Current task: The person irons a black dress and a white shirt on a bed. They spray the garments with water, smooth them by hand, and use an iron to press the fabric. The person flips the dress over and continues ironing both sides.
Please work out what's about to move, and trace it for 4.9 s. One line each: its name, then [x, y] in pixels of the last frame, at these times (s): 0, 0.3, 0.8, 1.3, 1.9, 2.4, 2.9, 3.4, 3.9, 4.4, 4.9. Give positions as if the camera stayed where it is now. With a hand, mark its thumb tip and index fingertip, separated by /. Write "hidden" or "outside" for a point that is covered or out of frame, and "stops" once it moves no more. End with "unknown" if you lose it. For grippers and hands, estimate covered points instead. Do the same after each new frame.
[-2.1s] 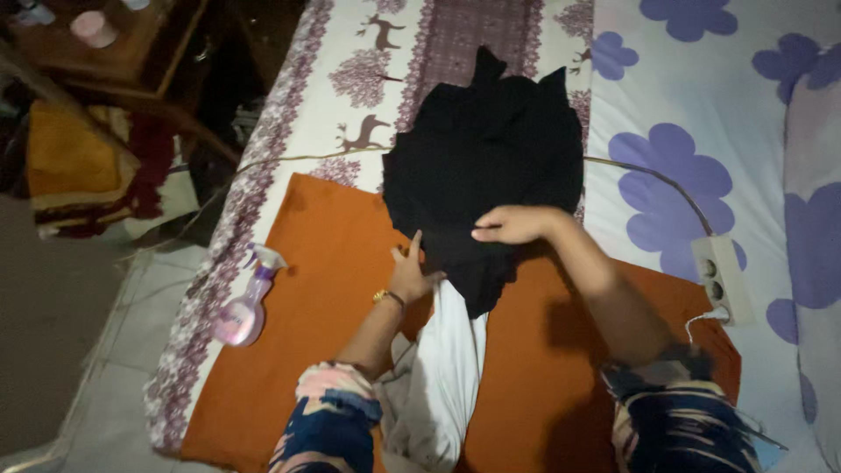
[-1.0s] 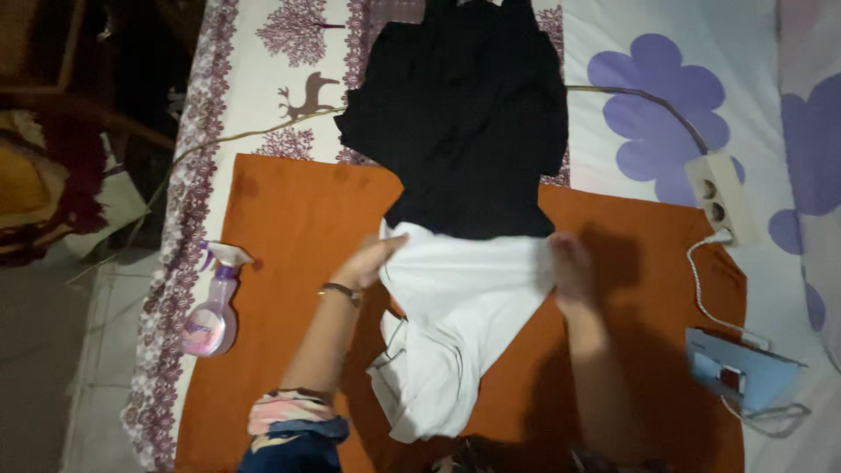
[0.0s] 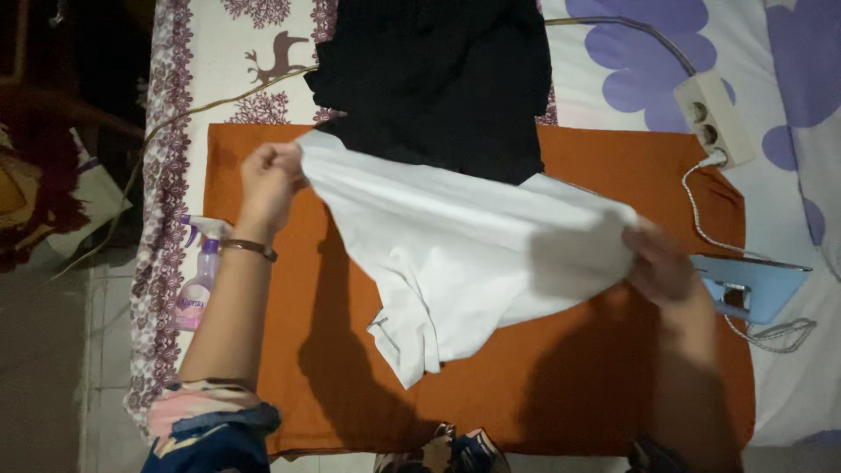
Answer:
black dress with white lining: [444, 184] [447, 174] [444, 203] [451, 233] [457, 262] [475, 302] [474, 329] [477, 298] [462, 261] [442, 209] [448, 236]
left hand: [294, 148]/[297, 155] [259, 129]/[261, 131] [313, 233]/[310, 228] [320, 367]/[333, 354] [242, 444]/[253, 391] outside outside outside [388, 263]/[357, 254] [323, 124]/[312, 117] [359, 194]/[339, 182]
right hand: [632, 233]/[608, 224] [688, 223]/[684, 223] [669, 271]/[653, 269] [620, 383]/[616, 377] [708, 423]/[681, 397] outside outside outside [534, 278]/[544, 265] [560, 112]/[548, 117] [509, 188]/[534, 188]

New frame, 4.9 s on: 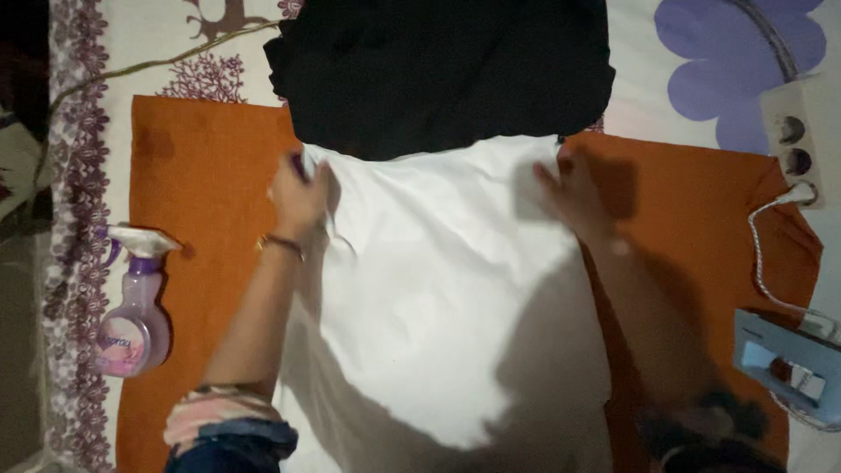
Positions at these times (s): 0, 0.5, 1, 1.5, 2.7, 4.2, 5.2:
black dress with white lining: [444, 217] [444, 186] [451, 225] [467, 272] [459, 366] stops
purple spray bottle: [135, 315] [135, 315] [135, 315] [135, 315] [168, 310] outside [631, 428]
left hand: [332, 172]/[306, 155] [304, 59]/[269, 36] [303, 352]/[267, 339] outside/[274, 453] [234, 330]/[151, 324] outside outside
right hand: [527, 170]/[556, 167] [585, 34]/[595, 41] [577, 348]/[610, 347] [651, 449]/[651, 447] [327, 444]/[323, 407] [498, 392]/[482, 363] [627, 313]/[615, 281]

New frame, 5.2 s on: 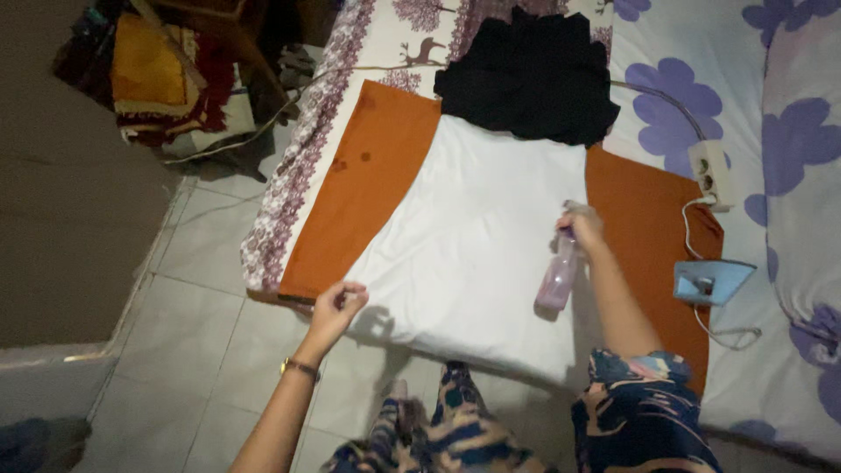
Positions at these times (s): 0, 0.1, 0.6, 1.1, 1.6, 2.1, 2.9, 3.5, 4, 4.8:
purple spray bottle: [560, 269] [545, 259] [548, 225] [463, 340] [547, 363] [541, 418] [498, 364] [323, 188] [338, 175] [338, 175]
light blue iron: [710, 281] [710, 281] [710, 281] [710, 281] [710, 281] [710, 281] [710, 281] [710, 281] [710, 281] [671, 220]
left hand: [364, 297]/[363, 292] [362, 307]/[362, 302] [370, 309]/[370, 305] [336, 322]/[337, 319] [316, 335]/[317, 333] [427, 319]/[426, 315] [455, 372]/[452, 333] [335, 209]/[304, 193] [462, 231]/[453, 203] [444, 204]/[411, 195]
right hand: [564, 219]/[560, 209] [539, 215]/[535, 209] [553, 196]/[557, 178] [451, 309]/[449, 303] [557, 351]/[556, 337] [540, 402]/[543, 383] [486, 351]/[490, 336] [411, 281]/[421, 262] [497, 261]/[504, 249] [644, 227]/[669, 232]

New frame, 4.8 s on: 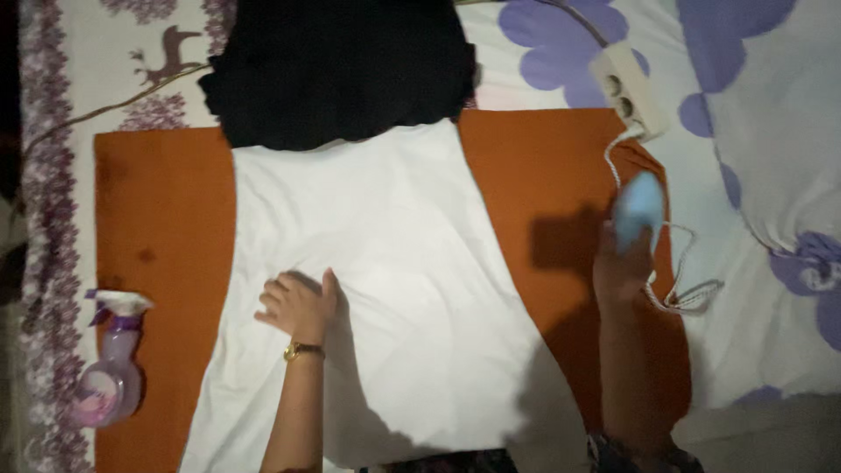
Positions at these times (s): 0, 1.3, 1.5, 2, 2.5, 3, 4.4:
light blue iron: [639, 214] [425, 169] [450, 166] [446, 217] [504, 318] [467, 250] [268, 245]
left hand: [329, 277]/[279, 278] [311, 259]/[271, 239] [312, 259]/[272, 238] [364, 221]/[350, 197] [397, 224]/[389, 194] [290, 268]/[263, 255] [237, 368]/[229, 378]
right hand: [602, 223]/[636, 218] [416, 172]/[446, 172] [441, 157]/[464, 156] [428, 223]/[455, 213] [489, 340]/[504, 311] [451, 270]/[479, 258] [274, 245]/[308, 226]

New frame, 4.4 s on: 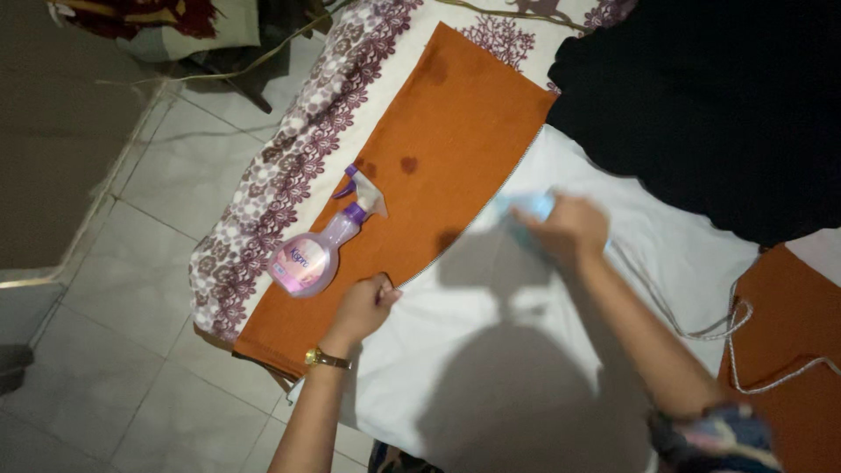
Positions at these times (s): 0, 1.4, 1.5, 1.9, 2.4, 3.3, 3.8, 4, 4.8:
light blue iron: [532, 217] [519, 266] [488, 312] [597, 273] [467, 359] [390, 400] [347, 446] outside outside
left hand: [399, 293]/[386, 296] [414, 285]/[404, 280] [400, 302]/[392, 290] [339, 320]/[331, 320] [352, 347]/[339, 347] [296, 393]/[280, 397] [282, 394]/[271, 393] [303, 389]/[300, 370] [458, 339]/[453, 297]
right hand: [513, 211]/[551, 211] [490, 257]/[518, 248] [456, 311]/[481, 296] [563, 241]/[597, 245] [447, 321]/[482, 315] [392, 351]/[430, 354] [347, 400]/[387, 385] [343, 454]/[381, 438] [490, 458]/[508, 432]

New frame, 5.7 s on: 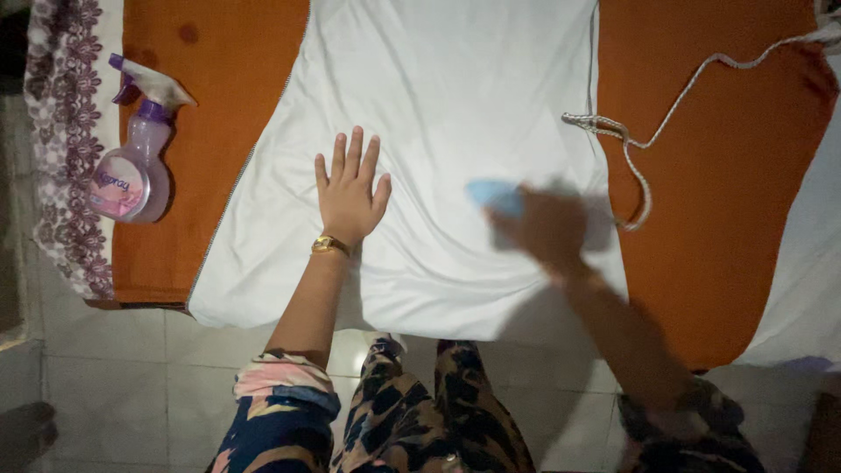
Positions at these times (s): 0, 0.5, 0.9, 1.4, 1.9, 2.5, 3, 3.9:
black dress with white lining: [440, 118] [440, 118] [440, 118] [440, 118] [460, 55] [483, 55] outside [461, 55]
light blue iron: [513, 206] [535, 292] [755, 236] [778, 166] [805, 185] stops
left hand: [385, 178]/[374, 139] [382, 179]/[372, 139] [370, 185]/[346, 148] [321, 229]/[278, 195] [290, 284]/[235, 262] [282, 198]/[288, 178] outside [150, 217]/[162, 219]
right hand: [486, 222]/[520, 212] [510, 300]/[531, 283] [731, 210]/[772, 229] [747, 193]/[753, 188] [597, 284]/[630, 288] [645, 218]/[627, 198] outside [703, 232]/[686, 231]

